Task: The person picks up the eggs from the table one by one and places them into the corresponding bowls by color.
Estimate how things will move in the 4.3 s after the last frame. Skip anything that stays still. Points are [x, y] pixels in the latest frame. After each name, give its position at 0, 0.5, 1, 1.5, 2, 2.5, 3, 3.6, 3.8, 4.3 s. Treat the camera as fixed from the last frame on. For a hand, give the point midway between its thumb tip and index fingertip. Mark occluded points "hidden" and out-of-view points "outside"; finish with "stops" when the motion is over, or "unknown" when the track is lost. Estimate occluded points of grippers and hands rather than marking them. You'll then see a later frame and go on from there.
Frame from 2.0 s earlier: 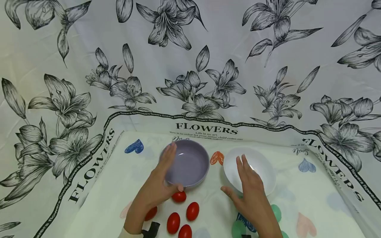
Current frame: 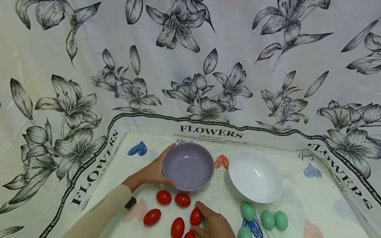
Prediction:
red egg: [196, 216] [196, 203] [188, 167] [175, 160] [177, 162] [178, 165] [179, 166] [185, 173] stops
right hand: [187, 218] [189, 203] [183, 167] [170, 160] [171, 160] [170, 164] [171, 164] [168, 167] [160, 183] [142, 217]

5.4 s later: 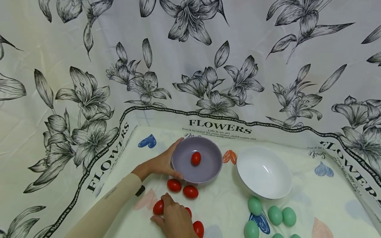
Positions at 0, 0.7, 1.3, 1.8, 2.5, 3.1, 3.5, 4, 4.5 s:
red egg: [159, 208] [162, 204] [188, 174] [212, 157] [192, 151] [191, 156] [192, 156] [192, 156] [197, 161]
right hand: [152, 211] [153, 208] [180, 175] [205, 158] [185, 151] [185, 157] [186, 156] [186, 156] [189, 153]

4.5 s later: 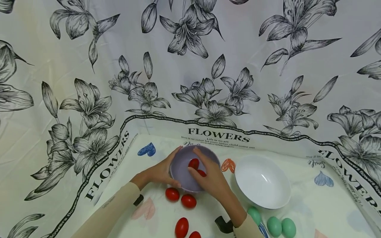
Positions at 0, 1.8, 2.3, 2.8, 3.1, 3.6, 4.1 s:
red egg: [195, 235] hidden hidden [202, 224] [211, 197] [210, 165] [203, 147]

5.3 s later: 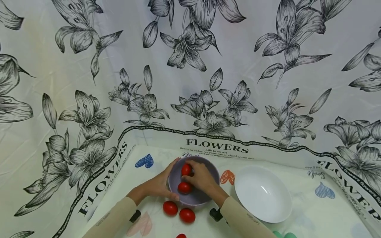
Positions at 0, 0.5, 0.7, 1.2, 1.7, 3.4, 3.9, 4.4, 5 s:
red egg: [187, 170] [188, 173] [188, 174] [190, 175] stops
right hand: [180, 170] [181, 173] [181, 176] [183, 175] [187, 163] unknown

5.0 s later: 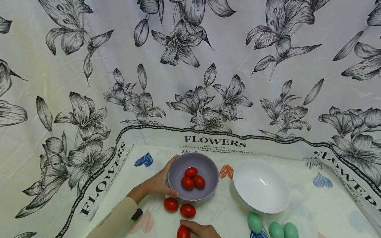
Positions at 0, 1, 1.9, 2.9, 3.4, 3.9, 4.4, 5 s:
red egg: [183, 233] [199, 167] [182, 158] [180, 171] [182, 173] [185, 174] stops
right hand: [176, 236] [192, 169] [175, 159] [172, 172] [176, 175] [179, 176] [179, 173] [178, 162]

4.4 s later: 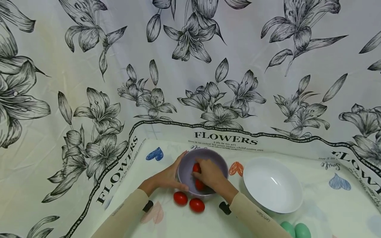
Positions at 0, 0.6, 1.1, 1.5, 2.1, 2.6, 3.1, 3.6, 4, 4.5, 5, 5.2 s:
red egg: [180, 198] [180, 198] [180, 198] [180, 198] hidden hidden [174, 219] [174, 216] [177, 207] [185, 188] [194, 162] [196, 153]
right hand: [189, 169] [188, 158] [171, 198] [164, 222] [168, 204] [170, 212] [170, 223] [168, 221] [169, 211] [179, 191] [190, 164] [191, 155]

